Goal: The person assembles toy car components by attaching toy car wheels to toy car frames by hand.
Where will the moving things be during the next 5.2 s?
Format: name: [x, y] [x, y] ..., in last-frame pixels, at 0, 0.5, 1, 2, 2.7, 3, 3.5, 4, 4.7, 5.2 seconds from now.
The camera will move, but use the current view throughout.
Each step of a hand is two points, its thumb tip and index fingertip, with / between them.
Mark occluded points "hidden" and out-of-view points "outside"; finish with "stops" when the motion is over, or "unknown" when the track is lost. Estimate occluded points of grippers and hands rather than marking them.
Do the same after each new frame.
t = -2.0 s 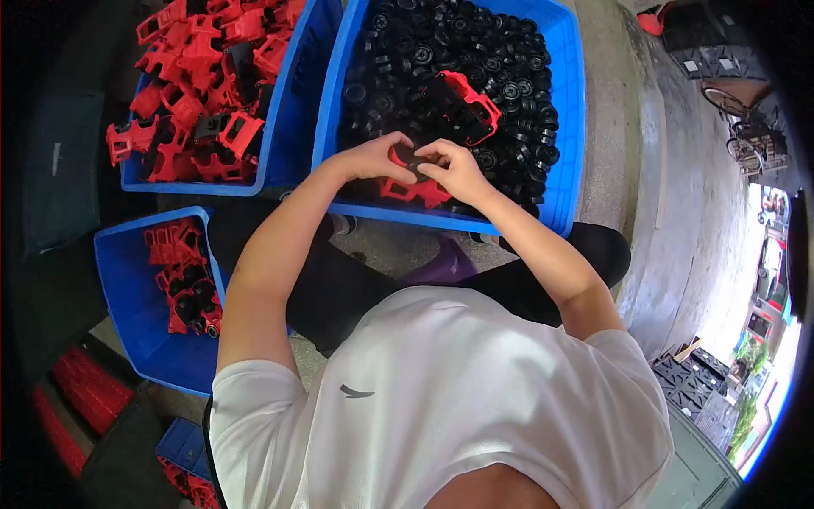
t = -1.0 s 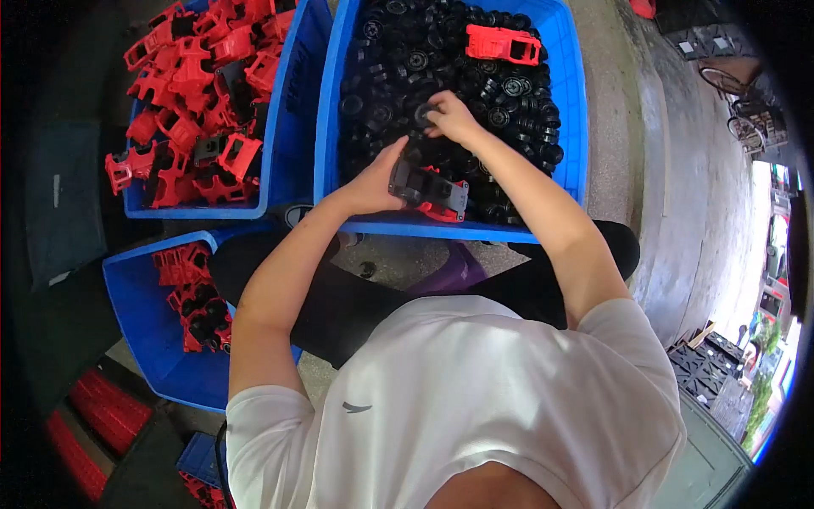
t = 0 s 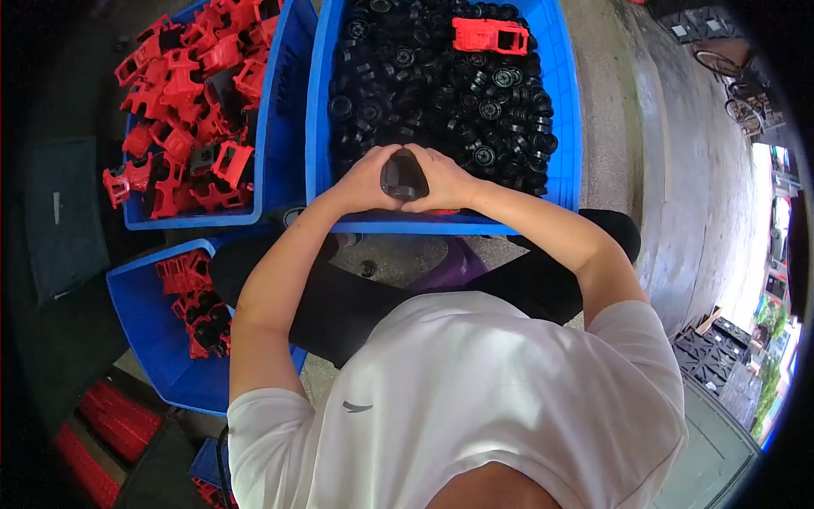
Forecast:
red toy car frame: [413, 182] [419, 184] [418, 184] [411, 179] [396, 187] [395, 188] [411, 180] [385, 180] [371, 138] [371, 138]
red toy car frame: [490, 36] [490, 36] [490, 36] [490, 36] [490, 36] [490, 36] [490, 36] [490, 36] [494, 55] [484, 73]
left hand: [399, 204]/[402, 146] [391, 201]/[396, 148] [409, 204]/[419, 167] [407, 196]/[420, 144] [399, 198]/[412, 148] [399, 199]/[411, 148] [412, 209]/[414, 161] [399, 195]/[403, 141] [423, 190]/[436, 172] [423, 151]/[416, 117]
right hand: [410, 207]/[405, 146] [412, 151]/[391, 114] [425, 133]/[427, 117] [485, 119]/[483, 104] [424, 184]/[416, 173] [426, 186]/[420, 176] [423, 206]/[422, 158] [458, 71]/[455, 56] [520, 66]/[519, 38] [512, 91]/[515, 87]

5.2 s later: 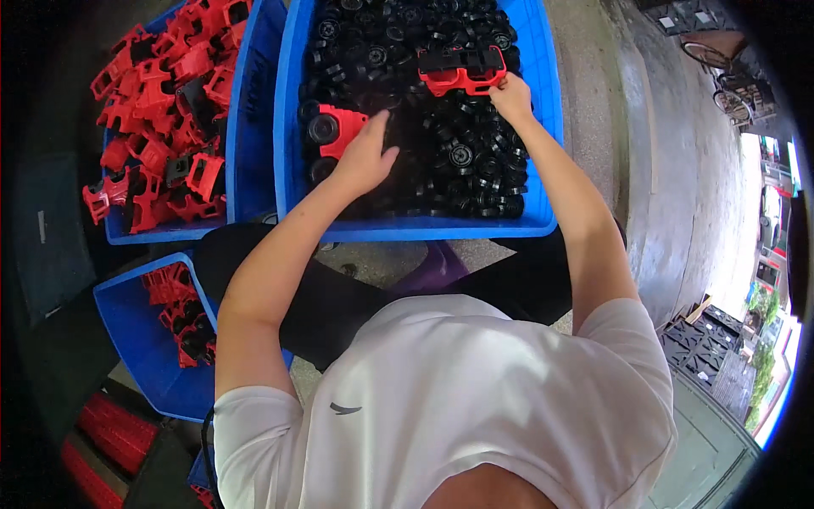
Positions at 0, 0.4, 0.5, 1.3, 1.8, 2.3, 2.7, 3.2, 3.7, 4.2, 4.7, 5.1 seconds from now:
red toy car frame: [460, 70] [441, 135] [437, 141] [419, 201] [407, 172] [409, 181] [425, 181] [425, 181] [426, 189] stops
black toy wheel: hidden hidden hidden hidden [381, 143] [395, 150] [415, 141] [416, 144] [405, 156] hidden hidden hidden
left hand: [396, 155]/[388, 119] [417, 131]/[382, 99] [421, 150]/[383, 105] [384, 218]/[391, 177] [388, 189]/[377, 135] [406, 189]/[389, 132] [407, 192]/[397, 127] [404, 192]/[396, 129] [407, 193]/[403, 138] [419, 182]/[407, 149] [411, 161]/[408, 140] [406, 154]/[407, 144]
right hand: [490, 87]/[493, 83] [464, 144]/[460, 134] [463, 145]/[462, 136] [409, 137]/[416, 131] [390, 153]/[390, 147] [402, 156]/[398, 146] [412, 149]/[411, 140] [416, 149]/[415, 140] [418, 191]/[401, 149] [430, 113]/[423, 93] [432, 112]/[439, 107] [432, 132]/[426, 149]

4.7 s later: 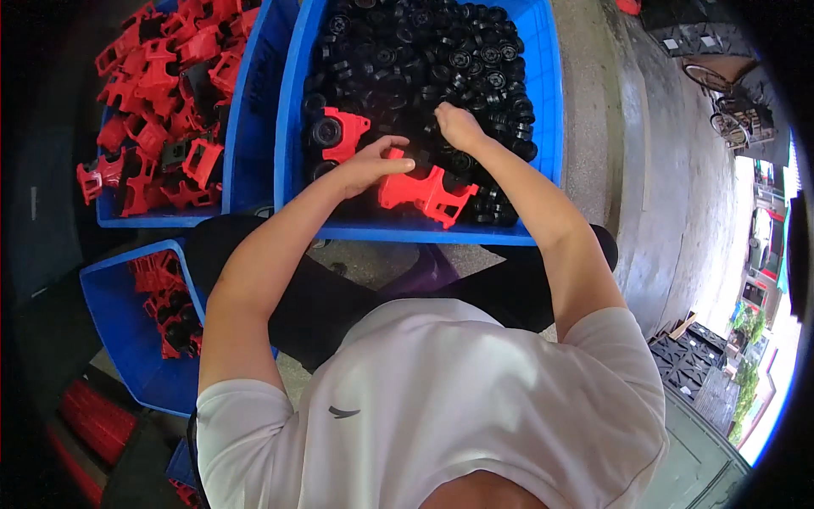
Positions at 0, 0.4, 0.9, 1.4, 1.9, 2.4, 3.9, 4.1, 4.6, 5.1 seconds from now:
black toy wheel: hidden [427, 157] [417, 169] [417, 172] [421, 193] [409, 196] hidden hidden hidden hidden
black toy wheel: hidden hidden hidden hidden hidden hidden [435, 196] [436, 194] [449, 171] [435, 170]
left hand: [411, 163]/[407, 142] [405, 155]/[405, 146] [411, 164]/[405, 147] [420, 178]/[405, 150] [415, 209]/[417, 150] [397, 205]/[411, 150] [410, 203]/[419, 160] [412, 204]/[418, 160] [416, 191]/[420, 149] [415, 185]/[417, 148]
right hand: [433, 116]/[439, 112] [434, 135]/[426, 152] [422, 150]/[419, 158] [424, 155]/[424, 157] [429, 211]/[419, 154] [423, 204]/[410, 165] [441, 193]/[439, 180] [442, 191]/[438, 178] [455, 165]/[449, 152] [443, 165]/[438, 153]

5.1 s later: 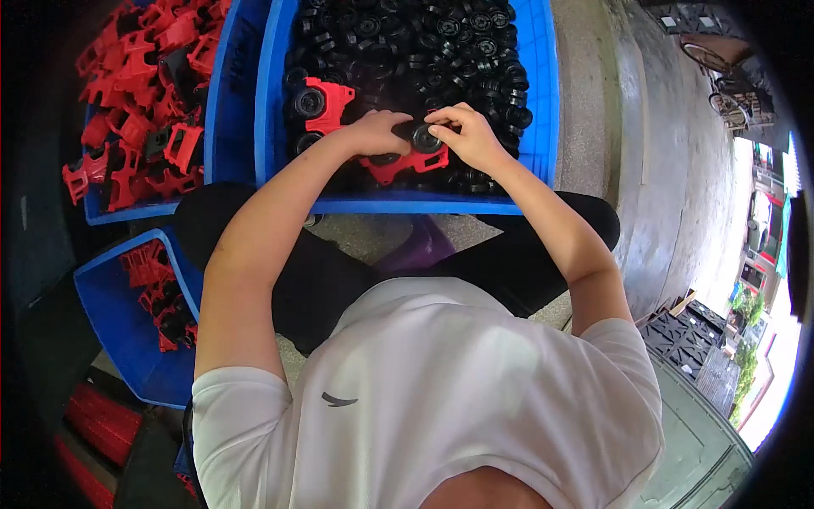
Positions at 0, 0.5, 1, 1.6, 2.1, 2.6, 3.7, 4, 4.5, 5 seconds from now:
red toy car frame: [323, 112] [323, 112] [323, 112] [323, 112] [323, 112] [323, 112] [95, 231] [124, 352] hidden hidden
red toy car frame: [404, 155] [420, 156] [410, 166] [414, 161] [416, 163] [412, 164] [278, 81] [131, 304] hidden hidden
red toy car frame: hidden hidden hidden hidden hidden hidden hidden [42, 247] [57, 200] [61, 196]
red toy car frame: hidden hidden hidden hidden hidden hidden hidden [135, 198] [186, 156] [174, 87]
black toy wheel: [426, 137] [435, 171] [423, 182] [428, 181] [429, 184] [425, 179] hidden hidden hidden hidden
left hand: [406, 154]/[408, 116] [422, 180]/[423, 138] [408, 189]/[419, 145] [412, 184]/[414, 139] [413, 185]/[423, 127] [416, 186]/[423, 133] [130, 206]/[101, 222] [116, 333]/[115, 344] [87, 166]/[74, 191] [70, 201]/[75, 190]
right hand: [434, 131]/[430, 120] [431, 115]/[428, 112] [406, 104]/[408, 94] [430, 135]/[432, 124] [429, 147]/[429, 135] [430, 186]/[429, 135] [275, 150]/[277, 79] [189, 303]/[150, 242] [215, 160]/[186, 169] [176, 57]/[174, 54]

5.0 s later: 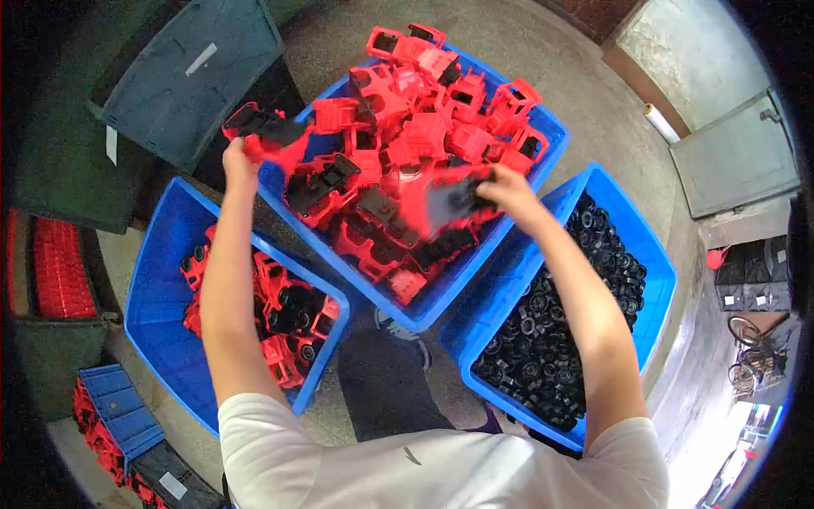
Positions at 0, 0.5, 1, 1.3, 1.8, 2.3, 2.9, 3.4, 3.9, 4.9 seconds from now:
red toy car frame: [268, 135] [297, 183] [353, 245] [397, 262] [567, 249] [563, 257] stops
red toy car frame: [448, 200] [406, 198] [391, 164] [487, 133] [611, 289] [574, 307] stops
red toy car frame: hidden hidden hidden hidden hidden [426, 82] [445, 88] [330, 88] [405, 94] [443, 140]
red toy car frame: [513, 106] [513, 106] [513, 106] [513, 106] [513, 106] [513, 106] [513, 106] [505, 101] [504, 101] [658, 257]
left hand: [246, 133]/[256, 129] [284, 157]/[305, 162] [354, 210]/[361, 203] [403, 197]/[411, 183] [603, 257]/[599, 241] [533, 168]/[536, 156] [423, 108]/[421, 80] [286, 94]/[304, 95] [388, 67]/[381, 80] [422, 112]/[424, 117]
right hand: [479, 188]/[470, 174] [416, 167]/[416, 149] [396, 211]/[395, 193] [466, 214]/[483, 179] [630, 274]/[634, 260] [567, 203]/[574, 180] [557, 185]/[570, 161] [500, 114]/[521, 102] [499, 117]/[508, 105] [656, 261]/[655, 257]

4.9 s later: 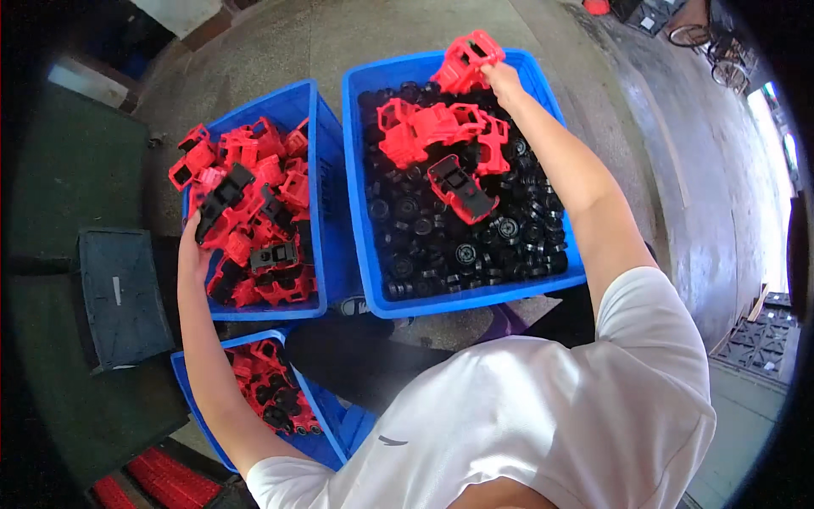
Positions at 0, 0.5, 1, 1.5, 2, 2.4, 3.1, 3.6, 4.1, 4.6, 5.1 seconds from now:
red toy car frame: [226, 204] [389, 130] [379, 150] stops
red toy car frame: [467, 61] [476, 201] [465, 199] [429, 227] [429, 268] [432, 267] [437, 266] [437, 267] [424, 259] [420, 252] [430, 270]
left hand: [196, 212]/[206, 208] [399, 123]/[381, 116] [403, 222]/[398, 219] [407, 220]/[403, 207] [413, 266]/[405, 224] [413, 280]/[409, 244] [429, 280]/[412, 232] [431, 280]/[406, 227] [395, 240]/[389, 223] [379, 221]/[394, 228] [395, 228]/[404, 234]
right hand: [476, 63]/[478, 61] [496, 181]/[485, 181] [483, 184]/[478, 183] [509, 209]/[504, 185] [486, 233]/[499, 208] [457, 203]/[452, 197] [433, 230]/[428, 217] [428, 240]/[425, 228] [420, 218]/[422, 218] [439, 220]/[438, 211] [418, 247]/[420, 239]

